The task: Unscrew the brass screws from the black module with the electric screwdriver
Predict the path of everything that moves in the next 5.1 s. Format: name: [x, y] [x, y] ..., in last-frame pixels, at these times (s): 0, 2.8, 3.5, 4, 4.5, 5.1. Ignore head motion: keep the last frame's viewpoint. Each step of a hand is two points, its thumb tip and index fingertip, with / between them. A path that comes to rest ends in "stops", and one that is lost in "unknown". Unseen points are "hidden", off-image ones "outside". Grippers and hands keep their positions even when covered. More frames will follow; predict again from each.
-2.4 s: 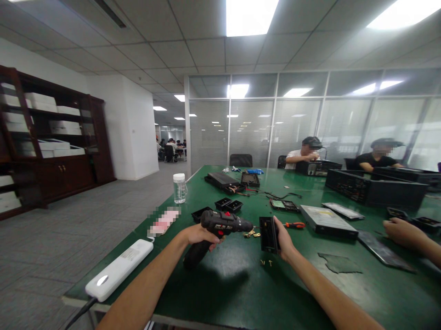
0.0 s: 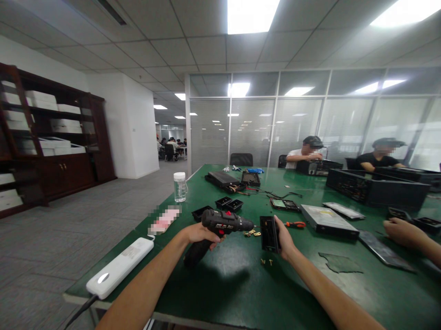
black and red electric screwdriver: [220, 223] [219, 248] [214, 250] stops
black plastic module: [269, 233] [272, 229] [273, 227] [273, 227] [271, 226] [252, 218]
left hand: [219, 242]/[226, 239] [205, 259]/[214, 245] [206, 254]/[212, 244] [201, 266]/[216, 246] [202, 251]/[214, 237] [255, 226]/[246, 203]
right hand: [274, 219]/[267, 227] [280, 216]/[272, 219] [286, 215]/[271, 218] [287, 216]/[270, 217] [285, 216]/[270, 216] [263, 225]/[264, 218]

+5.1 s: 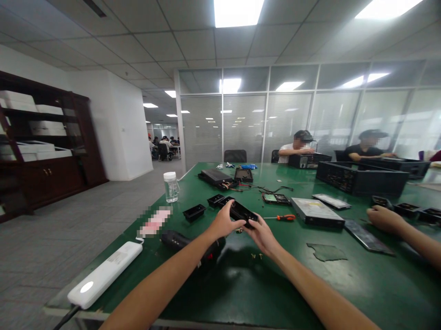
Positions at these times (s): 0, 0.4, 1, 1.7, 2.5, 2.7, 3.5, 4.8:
black plastic module: [242, 214] [240, 224] [237, 221] [234, 223] [234, 220] [232, 220] [228, 212] [229, 211]
left hand: [244, 223]/[235, 200] [241, 231]/[241, 206] [237, 229]/[238, 204] [234, 230]/[236, 207] [233, 226]/[232, 205] [231, 225]/[229, 205] [228, 216]/[224, 199] [228, 214]/[221, 200]
right hand: [252, 221]/[253, 214] [245, 225]/[242, 220] [250, 229]/[244, 222] [242, 238]/[238, 225] [248, 235]/[241, 218] [252, 236]/[244, 223] [248, 239]/[246, 240] [254, 227]/[251, 228]

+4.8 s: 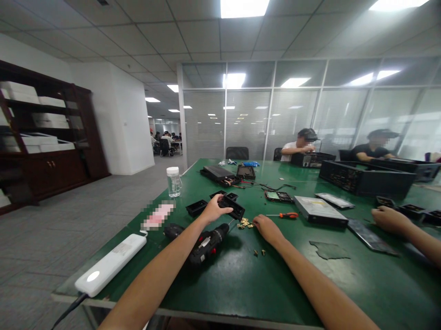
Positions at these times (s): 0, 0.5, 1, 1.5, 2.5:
black plastic module: [232, 207] [239, 213] [243, 219] [211, 214] [203, 202]
black plastic module: [196, 208] [196, 208] [196, 208] [196, 208] [191, 197]
left hand: [231, 210]/[225, 196] [237, 220]/[230, 200] [237, 232]/[234, 217] [214, 219]/[207, 212] [203, 211]/[200, 201]
right hand: [257, 224]/[253, 225] [252, 215]/[245, 213] [258, 213]/[252, 218] [257, 214]/[251, 212] [258, 212]/[251, 213]

